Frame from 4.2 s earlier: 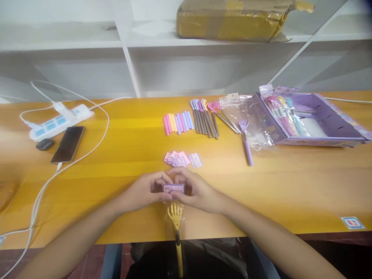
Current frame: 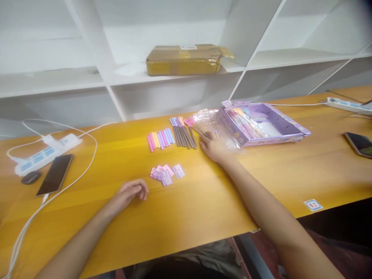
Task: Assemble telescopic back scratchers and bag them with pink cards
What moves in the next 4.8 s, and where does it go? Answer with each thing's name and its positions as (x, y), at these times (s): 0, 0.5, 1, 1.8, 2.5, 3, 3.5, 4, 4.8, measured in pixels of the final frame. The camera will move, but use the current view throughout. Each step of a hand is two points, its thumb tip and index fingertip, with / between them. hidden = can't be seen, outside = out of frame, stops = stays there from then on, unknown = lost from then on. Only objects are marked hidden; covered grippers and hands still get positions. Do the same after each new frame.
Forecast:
telescopic metal rod with pink claw: (199, 130) (200, 128) (202, 128) (203, 118) (230, 145) (210, 163) (200, 168) (196, 171) (192, 167)
pink handle sleeve: (150, 143) (150, 143) (150, 143) (150, 143) (138, 144) (152, 177) (155, 181) (154, 183) (152, 179)
left hand: (142, 186)/(146, 194) (141, 186)/(145, 191) (139, 180)/(141, 185) (148, 146)/(152, 143) (138, 147)/(136, 139) (151, 176)/(152, 179) (157, 182)/(160, 182) (157, 184)/(162, 183) (155, 179)/(160, 178)
right hand: (201, 142)/(200, 137) (205, 139)/(201, 132) (213, 134)/(206, 128) (216, 133)/(209, 127) (202, 139)/(199, 140) (185, 163)/(186, 164) (183, 165)/(181, 171) (183, 167)/(180, 174) (185, 163)/(180, 165)

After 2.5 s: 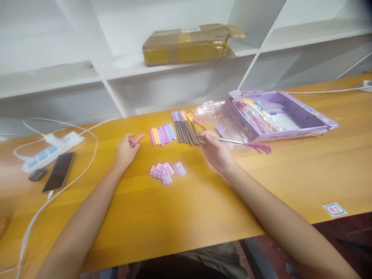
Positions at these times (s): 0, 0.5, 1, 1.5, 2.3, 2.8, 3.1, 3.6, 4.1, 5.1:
telescopic metal rod with pink claw: (235, 143) (210, 163) (199, 168) (195, 171) (191, 167) (183, 151) (178, 147) (178, 150) (179, 151) (172, 168)
pink handle sleeve: (137, 140) (151, 176) (153, 179) (153, 181) (151, 178) (143, 165) (138, 158) (135, 160) (135, 162) (147, 172)
left hand: (137, 144)/(136, 136) (149, 174)/(150, 177) (155, 181)/(159, 180) (155, 183)/(161, 181) (153, 177)/(159, 177) (138, 167)/(137, 164) (126, 161)/(129, 160) (126, 163)/(126, 165) (127, 165)/(126, 168) (141, 174)/(137, 178)
right hand: (204, 135)/(201, 137) (183, 162)/(186, 163) (183, 164)/(180, 170) (182, 166)/(179, 173) (184, 162)/(179, 164) (200, 139)/(196, 145) (195, 141)/(193, 144) (194, 146)/(192, 146) (196, 148)/(194, 147) (185, 165)/(183, 164)

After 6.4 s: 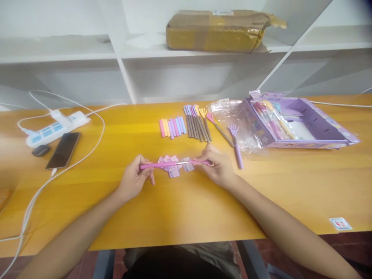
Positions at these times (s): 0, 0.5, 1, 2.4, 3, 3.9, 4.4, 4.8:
telescopic metal rod with pink claw: (187, 162) (200, 114) (189, 113) (172, 133) (178, 128) (215, 80) (205, 69) (212, 69)
pink handle sleeve: (158, 165) (146, 122) (149, 125) hidden hidden (65, 93) (30, 73) (35, 76)
left hand: (153, 165)/(145, 169) (138, 131)/(133, 126) (142, 131)/(155, 116) (152, 142)/(156, 134) (142, 141)/(166, 127) (74, 94)/(75, 93) (42, 78)/(41, 67) (45, 78)/(50, 69)
right hand: (196, 161)/(194, 162) (222, 116)/(219, 116) (208, 111)/(208, 110) (192, 128)/(188, 133) (195, 122)/(193, 130) (326, 73)/(338, 66) (333, 67)/(352, 53) (343, 70)/(362, 51)

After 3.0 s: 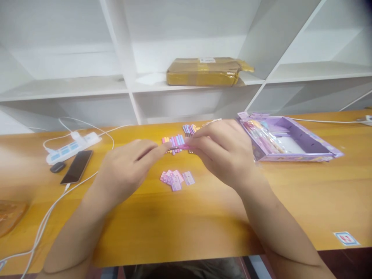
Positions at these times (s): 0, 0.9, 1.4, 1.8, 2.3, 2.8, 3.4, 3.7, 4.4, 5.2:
telescopic metal rod with pink claw: (179, 147) (205, 111) (197, 105) (202, 105) (196, 107) (212, 108) (196, 114) (190, 123) (204, 118) (186, 133)
pink handle sleeve: hidden (99, 123) (84, 113) (86, 115) (90, 116) (95, 118) (121, 124) (115, 136) hidden hidden
left hand: (153, 156)/(171, 146) (106, 124)/(105, 122) (88, 115)/(87, 108) (92, 116)/(94, 109) (94, 118)/(97, 115) (99, 118)/(101, 118) (117, 129)/(124, 127) unknown
right hand: (191, 143)/(190, 148) (291, 103)/(298, 99) (293, 100)/(302, 92) (301, 102)/(309, 91) (287, 101)/(289, 99) (323, 96)/(325, 94) (271, 100)/(268, 105) (281, 103)/(275, 108) (290, 96)/(287, 99) (212, 126)/(207, 131)

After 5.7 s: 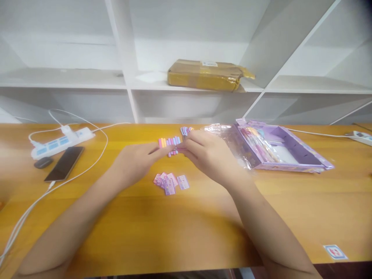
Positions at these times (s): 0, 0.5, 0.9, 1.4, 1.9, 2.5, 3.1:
telescopic metal rod with pink claw: (177, 147) (178, 150) (176, 153) (176, 150) (175, 137) (195, 111) (203, 110)
pink handle sleeve: hidden hidden hidden hidden hidden (87, 113) (97, 112)
left hand: (149, 154)/(171, 148) (151, 156)/(172, 150) (157, 157)/(170, 153) (156, 151)/(161, 148) (134, 137)/(147, 133) (92, 113)/(90, 105) (100, 114)/(101, 110)
right hand: (185, 146)/(181, 151) (184, 150)/(183, 152) (182, 153)/(180, 154) (185, 150)/(185, 153) (196, 138)/(196, 143) (296, 112)/(289, 107) (310, 121)/(289, 114)

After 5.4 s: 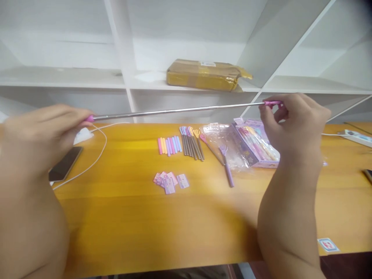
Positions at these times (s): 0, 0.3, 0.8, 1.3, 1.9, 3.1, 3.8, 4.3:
telescopic metal rod with pink claw: (181, 110) (190, 111) (184, 114) (174, 118) (169, 154) (170, 154) (172, 148) (170, 147)
pink handle sleeve: (88, 119) (103, 122) (99, 123) (97, 125) hidden hidden hidden hidden
right hand: (264, 109)/(263, 105) (270, 111)/(267, 106) (257, 111)/(257, 108) (244, 115)/(243, 115) (186, 154)/(178, 154) (180, 156)/(184, 157) (185, 147)/(182, 151) (184, 144)/(180, 148)

